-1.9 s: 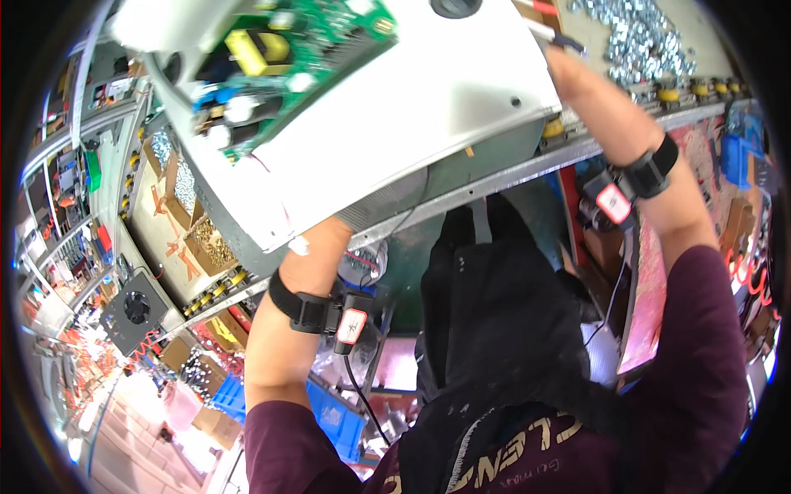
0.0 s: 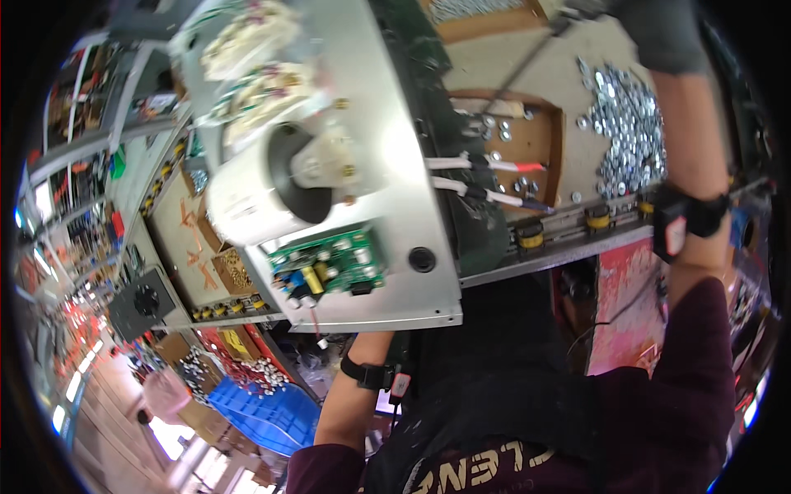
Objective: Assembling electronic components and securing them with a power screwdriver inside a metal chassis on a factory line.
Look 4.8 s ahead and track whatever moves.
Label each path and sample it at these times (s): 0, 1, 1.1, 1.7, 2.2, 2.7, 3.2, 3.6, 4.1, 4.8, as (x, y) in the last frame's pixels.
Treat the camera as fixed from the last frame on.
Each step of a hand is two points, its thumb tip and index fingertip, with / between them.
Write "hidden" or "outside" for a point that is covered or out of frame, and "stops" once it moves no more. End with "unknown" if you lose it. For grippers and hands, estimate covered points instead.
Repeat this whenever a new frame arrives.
long-shaft pneumatic socket driver: (593, 10) (444, 83) (432, 86) (424, 90) (401, 93) (392, 80) hidden hidden hidden hidden
red wire with white connector: hidden hidden hidden hidden hidden hidden hidden (350, 384) (297, 307) hidden
left hand: (427, 256)/(425, 251) (428, 265)/(416, 257) (432, 267)/(415, 259) (432, 268)/(416, 259) (422, 263)/(417, 259) (411, 270)/(410, 256) (366, 397)/(352, 369) (309, 468)/(310, 434) (253, 416)/(258, 381) (301, 419)/(335, 369)

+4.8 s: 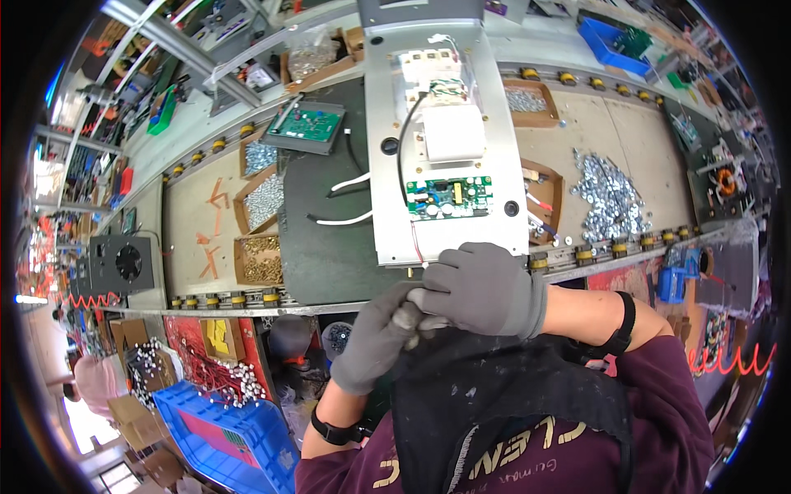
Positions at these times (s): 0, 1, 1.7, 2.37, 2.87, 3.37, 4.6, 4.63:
metal chassis with electronic components: (442, 123) (442, 123) (442, 123) (384, 137) (367, 177) (396, 188) (399, 164) (399, 164)
red wire with white connector: hidden (514, 248) (530, 124) (286, 147) stops
left hand: (417, 307)/(433, 288) (455, 240)/(458, 243) (433, 245)/(443, 238) (297, 250)/(310, 238) (265, 175)/(269, 183) (274, 235)/(270, 238) (218, 245)/(220, 243) (219, 238)/(220, 235)
right hand: (437, 312)/(420, 298) (522, 235)/(514, 186) (580, 80)/(572, 67) (494, 78)/(491, 75) (523, 137)/(535, 147) (543, 123)/(546, 126) (641, 323)/(638, 324) (644, 323)/(640, 324)

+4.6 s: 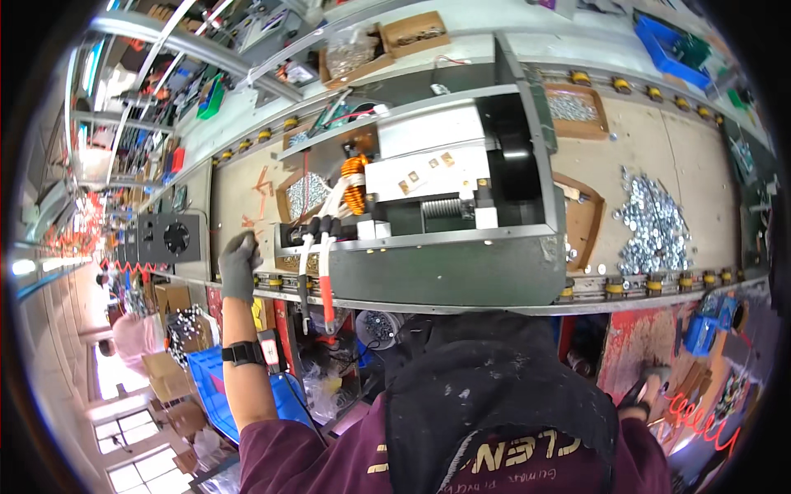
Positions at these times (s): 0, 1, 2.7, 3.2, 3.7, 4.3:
red wire with white connector: (311, 142) (311, 142) (311, 142) (309, 163) (302, 168) (308, 141)
red pneumatic screwdriver: hidden (179, 225) hidden hidden hidden (454, 233)
left hand: (251, 237)/(254, 232) (277, 182)/(299, 212) (290, 211)/(309, 212) (315, 208)/(330, 198) (292, 190)/(304, 186) (322, 192)/(328, 186)
right hand: (667, 365)/(663, 365) (163, 244)/(163, 202) unknown

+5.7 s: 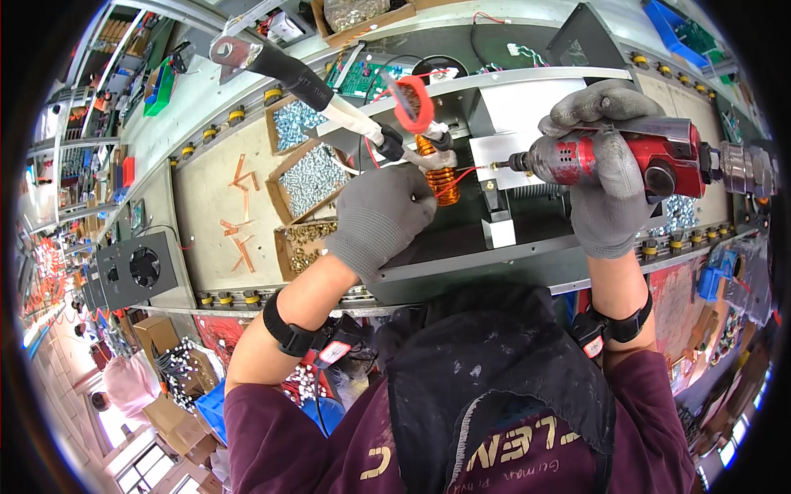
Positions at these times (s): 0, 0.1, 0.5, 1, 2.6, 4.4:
red wire with white connector: (452, 183) (454, 183) (457, 204) (444, 197) hidden hidden
red pneumatic screwdriver: (612, 158) (609, 155) (580, 147) (572, 154) outside (694, 423)
brass screw: hidden hidden hidden hidden (307, 459) (581, 406)
left hand: (426, 201)/(420, 196) (426, 201)/(420, 197) (440, 215)/(435, 209) (420, 198)/(426, 183) (302, 410)/(318, 402) (435, 393)/(459, 353)
right hand: (602, 139)/(602, 99) (596, 140)/(595, 99) (514, 136)/(526, 104) (538, 142)/(541, 91) outside (717, 444)/(743, 399)

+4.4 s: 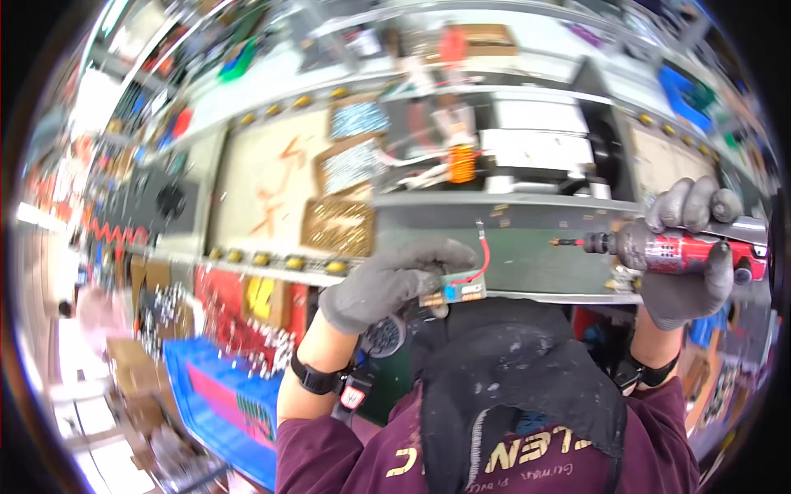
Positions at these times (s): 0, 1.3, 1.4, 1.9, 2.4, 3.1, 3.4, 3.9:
red pneumatic screwdriver: (677, 251) (634, 100) (630, 102) (616, 104) (623, 109) (626, 117) stops
small circuit board with red lead: (454, 291) hidden hidden hidden (541, 174) (544, 156) (552, 138) (571, 153)
brass screw: (554, 242) (586, 97) (583, 99) (566, 107) (572, 115) hidden hidden hidden
left hand: (421, 291)/(449, 256) (547, 174)/(543, 172) (550, 172)/(544, 171) (553, 175)/(546, 177) (531, 161)/(540, 151) (537, 152)/(532, 149) (534, 132)/(514, 127) (336, 204)/(338, 204)
right hand: (721, 263)/(712, 202) (646, 104)/(634, 85) (638, 105)/(630, 88) (590, 114)/(595, 94) (594, 107)/(601, 95) (606, 111)/(609, 93) (611, 106)/(616, 87) (620, 105)/(613, 85)

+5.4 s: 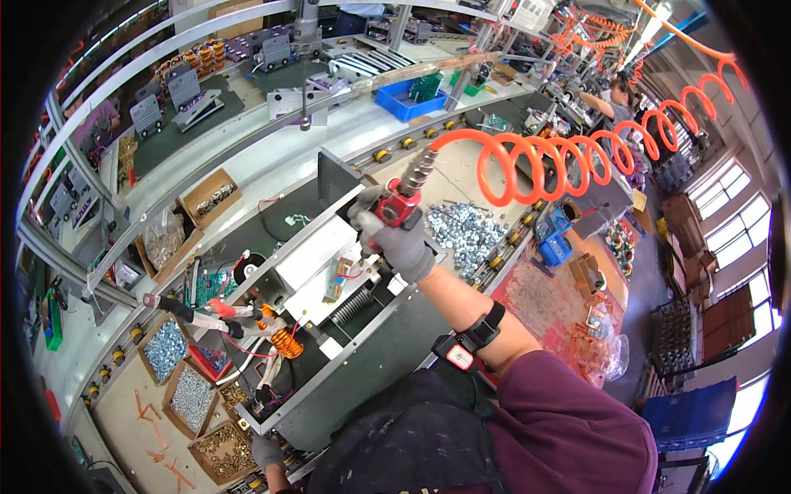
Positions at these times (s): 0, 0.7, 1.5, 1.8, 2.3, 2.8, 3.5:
red pneumatic screwdriver: (393, 207) (438, 232) (374, 394) (387, 382) (388, 358) (363, 393) (379, 369)
left hand: (273, 437)/(261, 432) (256, 443)/(253, 434) (285, 393)/(299, 376) (235, 433)/(252, 420) (276, 424)/(271, 420) (276, 427)/(272, 425) (283, 432)/(273, 432)
right hand: (361, 219)/(363, 199) (490, 209)/(443, 185) (459, 395)/(372, 360) (483, 380)/(406, 345) (424, 365)/(399, 317) (434, 398)/(347, 353) (451, 361)/(375, 313)

